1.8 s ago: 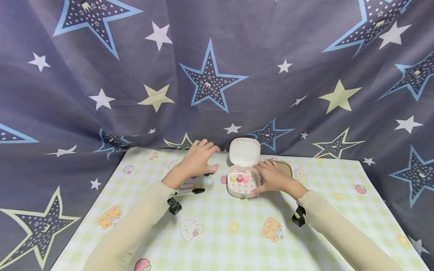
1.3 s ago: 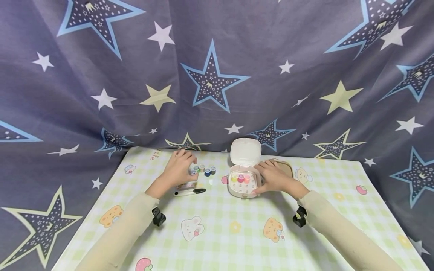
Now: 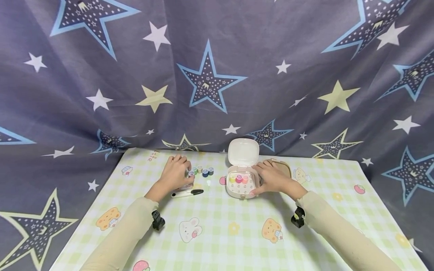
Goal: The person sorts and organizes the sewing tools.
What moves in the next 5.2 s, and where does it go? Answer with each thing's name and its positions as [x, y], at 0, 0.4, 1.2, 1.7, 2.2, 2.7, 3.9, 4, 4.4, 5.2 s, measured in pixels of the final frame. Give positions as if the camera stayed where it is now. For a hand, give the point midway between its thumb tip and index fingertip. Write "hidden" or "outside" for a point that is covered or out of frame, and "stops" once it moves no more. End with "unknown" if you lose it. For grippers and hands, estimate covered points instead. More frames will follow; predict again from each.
purple thread spool: [191, 174] [191, 174] [191, 172] [209, 166] [234, 164] [251, 170] [253, 178] stops
left hand: [186, 173] [186, 173] [186, 172] [203, 165] [228, 163] [245, 168] [248, 174] stops

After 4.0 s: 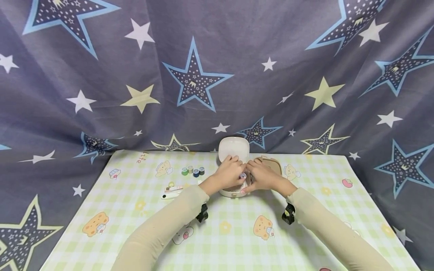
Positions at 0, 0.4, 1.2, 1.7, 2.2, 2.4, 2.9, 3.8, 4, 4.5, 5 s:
left hand: [238, 174] [238, 174] [238, 174] [239, 174] [237, 169] [230, 163] [198, 155] [179, 169] stops

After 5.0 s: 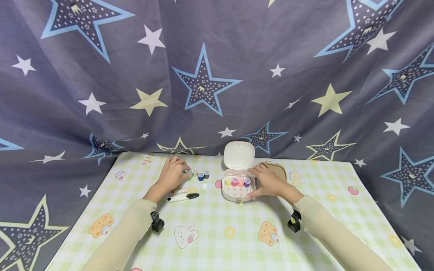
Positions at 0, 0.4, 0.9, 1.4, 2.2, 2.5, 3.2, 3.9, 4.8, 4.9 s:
green thread spool: [189, 173] [188, 173] [186, 173] [192, 168] [230, 170] [232, 174] [230, 182] stops
left hand: [186, 172] [187, 172] [183, 172] [188, 168] [225, 172] [227, 176] [227, 182] [227, 186] stops

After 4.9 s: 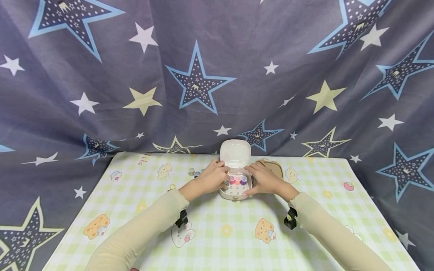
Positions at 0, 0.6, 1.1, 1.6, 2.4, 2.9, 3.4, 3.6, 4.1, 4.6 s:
left hand: [222, 185] [223, 184] [222, 184] [223, 184] [224, 178] [200, 165] [188, 167] stops

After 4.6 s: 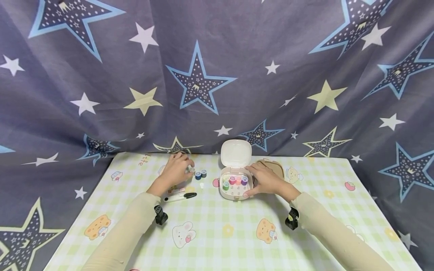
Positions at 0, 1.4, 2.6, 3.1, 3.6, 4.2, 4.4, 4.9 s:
beige thread spool: [191, 169] [203, 167] [233, 180] hidden hidden hidden hidden hidden
left hand: [190, 170] [199, 166] [229, 180] [229, 185] stops

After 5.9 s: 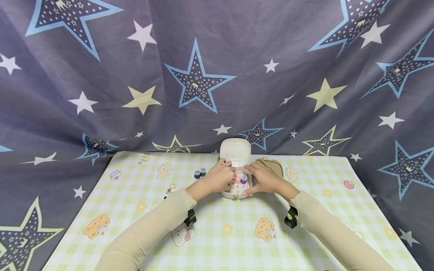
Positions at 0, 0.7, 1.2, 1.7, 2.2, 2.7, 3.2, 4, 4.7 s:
blue thread spool: [197, 174] [197, 174] [197, 174] [197, 173] [197, 173] [197, 173] [195, 172] [217, 169] [239, 176]
left hand: [227, 183] [214, 171] [196, 173] [193, 172] [193, 172] [193, 172] [192, 172] [212, 169] [234, 176]

